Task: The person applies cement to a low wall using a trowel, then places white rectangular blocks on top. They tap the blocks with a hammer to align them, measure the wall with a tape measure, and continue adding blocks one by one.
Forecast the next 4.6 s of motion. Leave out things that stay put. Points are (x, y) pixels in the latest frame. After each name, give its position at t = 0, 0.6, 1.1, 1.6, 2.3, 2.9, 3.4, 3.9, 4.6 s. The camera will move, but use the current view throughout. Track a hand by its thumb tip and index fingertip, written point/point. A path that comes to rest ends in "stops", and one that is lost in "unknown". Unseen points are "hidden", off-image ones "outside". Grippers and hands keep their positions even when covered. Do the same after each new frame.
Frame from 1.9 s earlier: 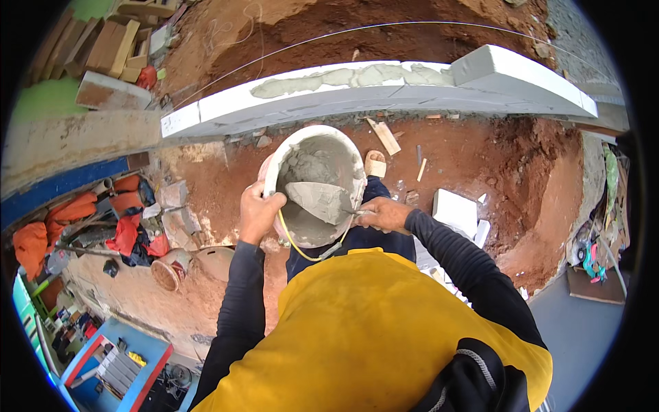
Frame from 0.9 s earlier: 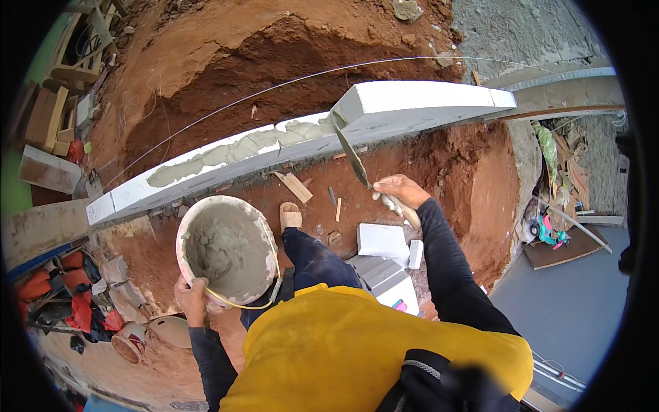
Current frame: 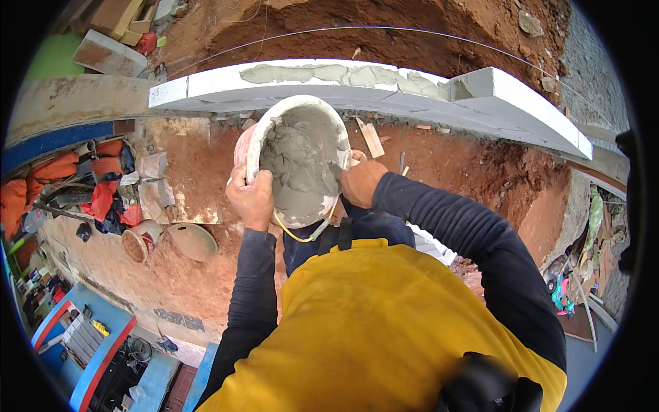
pale pink mortar bucket: (297, 162) (279, 151) (285, 160) (289, 168) (282, 169) (282, 167) (279, 169) (277, 172) (272, 169)
trowel with wooden handle: (332, 173) (319, 174) (452, 125) (460, 118) (450, 114) (477, 174) (463, 128) stops
left hand: (263, 173)/(257, 180) (234, 183)/(232, 179) (239, 183)/(237, 176) (242, 192)/(242, 189) (237, 194)/(236, 188) (239, 191)/(238, 186) (240, 191)/(240, 184) (240, 193)/(240, 189) (236, 191)/(235, 185)
right hand: (345, 189)/(353, 182) (354, 196)/(363, 194) (454, 139)/(451, 161) (469, 133)/(459, 153) (461, 125)/(454, 145) (491, 186)/(481, 207) (442, 152)/(452, 151) (437, 147)/(447, 148) (445, 150)/(449, 151)

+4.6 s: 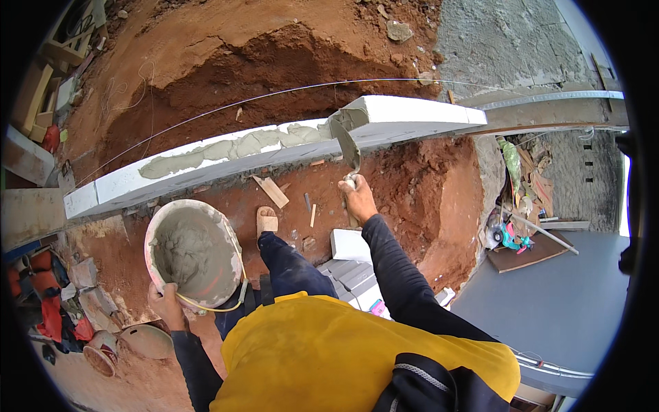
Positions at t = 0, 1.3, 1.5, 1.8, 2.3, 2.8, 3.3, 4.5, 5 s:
pale pink mortar bucket: (194, 255) (185, 249) (180, 250) (185, 255) (192, 257) (191, 256) (194, 257) (144, 280) (132, 293)
trowel with wooden handle: (350, 154) (217, 262) (276, 211) (334, 167) (343, 164) (362, 146) (306, 214) (199, 165) (216, 153)
left hand: (170, 286)/(168, 281) (153, 281)/(147, 276) (149, 283)/(145, 274) (155, 287)/(153, 284) (163, 288)/(160, 283) (160, 286)/(159, 283) (167, 285)/(159, 278) (122, 322)/(118, 313) (111, 328)/(104, 316)
right hand: (340, 184)/(345, 183) (253, 281)/(256, 277) (309, 233)/(312, 239) (349, 180)/(348, 192) (369, 173)/(363, 185) (390, 159)/(380, 173) (327, 240)/(332, 240) (192, 193)/(203, 183) (194, 183)/(204, 171)

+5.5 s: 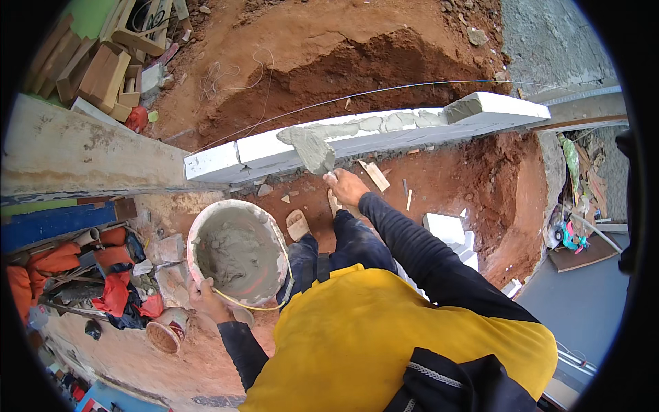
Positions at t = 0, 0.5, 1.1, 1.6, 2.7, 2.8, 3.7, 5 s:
pale pink mortar bucket: (238, 254) (235, 247) (247, 241) (326, 225) (418, 204) stops
trowel with wooden handle: (317, 157) (349, 152) (376, 143) (315, 223) (415, 222) stops
white rectangular block: hidden hidden (402, 321) (402, 321) (402, 321) (402, 321) (406, 331) (415, 336)
left hand: (207, 283)/(199, 271) (200, 273)/(199, 273) (205, 260)/(204, 263) (287, 221)/(282, 203) (387, 192)/(386, 190) (381, 191)/(380, 188) (381, 295)/(373, 295) (372, 309)/(394, 297)
right hand: (324, 176)/(333, 180) (356, 175)/(363, 178) (396, 162)/(397, 168) (377, 232)/(373, 230) (290, 329)/(282, 330) (302, 328)/(292, 331) (408, 351)/(401, 358) (397, 363)/(413, 347)

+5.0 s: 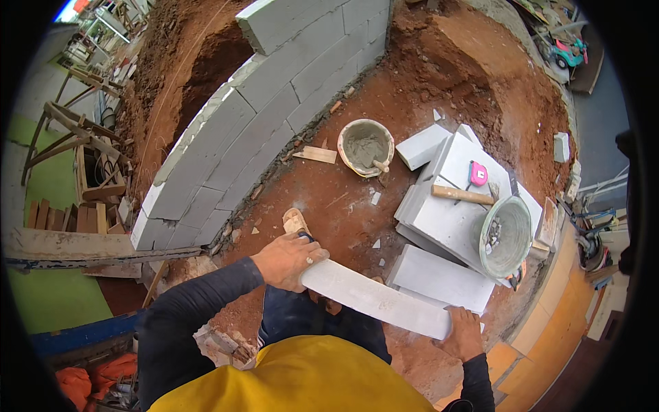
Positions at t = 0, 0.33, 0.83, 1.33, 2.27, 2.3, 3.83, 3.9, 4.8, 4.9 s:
white rectangular block: (375, 299) (227, 212) (150, 114) (176, 97) (190, 106) (190, 107) (203, 100) stops
left hand: (302, 285)/(325, 256) (177, 259)/(172, 219) (114, 196)/(103, 170) (133, 178)/(124, 157) (146, 175)/(138, 153) (147, 176)/(138, 154) (149, 179)/(140, 157) (149, 178)/(140, 156) (196, 86)/(199, 55) (199, 88)/(200, 57)
right hand: (434, 343)/(449, 309) (361, 212)/(337, 162) (206, 49)/(177, 45) (225, 59)/(202, 55) (235, 64)/(213, 59) (235, 64)/(213, 59) (211, 71)/(211, 59) (210, 71)/(209, 58) (428, 216)/(429, 224) (438, 204)/(436, 224)

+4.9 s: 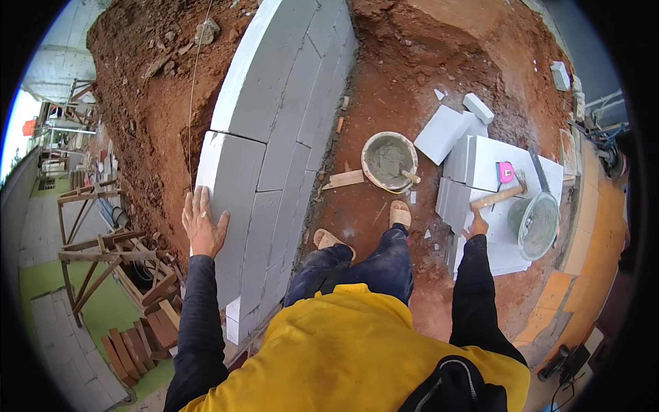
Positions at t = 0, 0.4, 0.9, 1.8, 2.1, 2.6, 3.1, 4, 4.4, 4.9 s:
hatchet hammer with wooden handle: (499, 195) (506, 197) (498, 197) (175, 213) (191, 214) (195, 211) (219, 234) (193, 242) (200, 249) (192, 261)
left hand: (223, 216)/(203, 188) (211, 215)/(188, 201) (226, 209)/(196, 194) (233, 202)/(203, 185) (231, 202)/(201, 184) (234, 198)/(204, 181) (222, 296)/(200, 271) (225, 293)/(201, 274) stops
right hand: (475, 203)/(476, 216) (484, 205)/(492, 217) (486, 207)/(488, 205) (253, 201)/(259, 172) (264, 200)/(271, 176) (261, 201)/(273, 179) (278, 226)/(289, 205) (245, 224)/(257, 201) (256, 227)/(269, 205) (241, 243)/(249, 220)

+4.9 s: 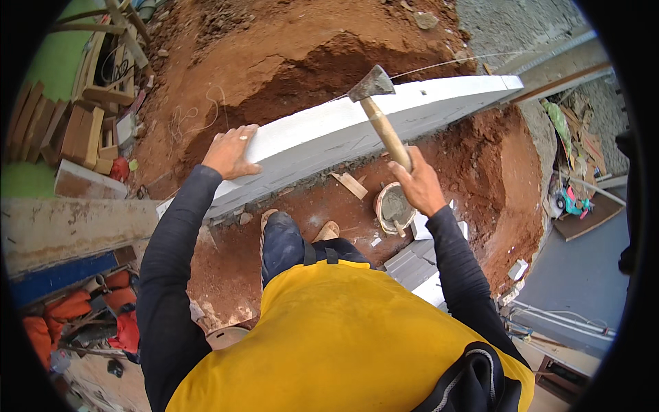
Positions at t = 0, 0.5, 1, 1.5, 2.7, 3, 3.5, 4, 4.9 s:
hatchet hammer with wooden handle: (387, 134) (196, 129) (179, 151) (184, 163) (299, 81) (379, 140) (378, 142) (404, 133) (351, 156)
left hand: (255, 168)/(252, 128) (240, 190)/(233, 162) (266, 196)/(254, 168) (270, 187)/(258, 163) (252, 193)/(228, 163) (279, 164)/(282, 128) (314, 153)/(329, 125) (315, 153)/(331, 124) (269, 166)/(267, 120)
right hand: (392, 164)/(402, 157) (235, 122)/(208, 103) (201, 141)/(185, 134) (202, 153)/(188, 148) (318, 115)/(338, 99) (375, 177)/(393, 162) (377, 171)/(392, 161) (393, 162)/(407, 160) (349, 187)/(367, 182)

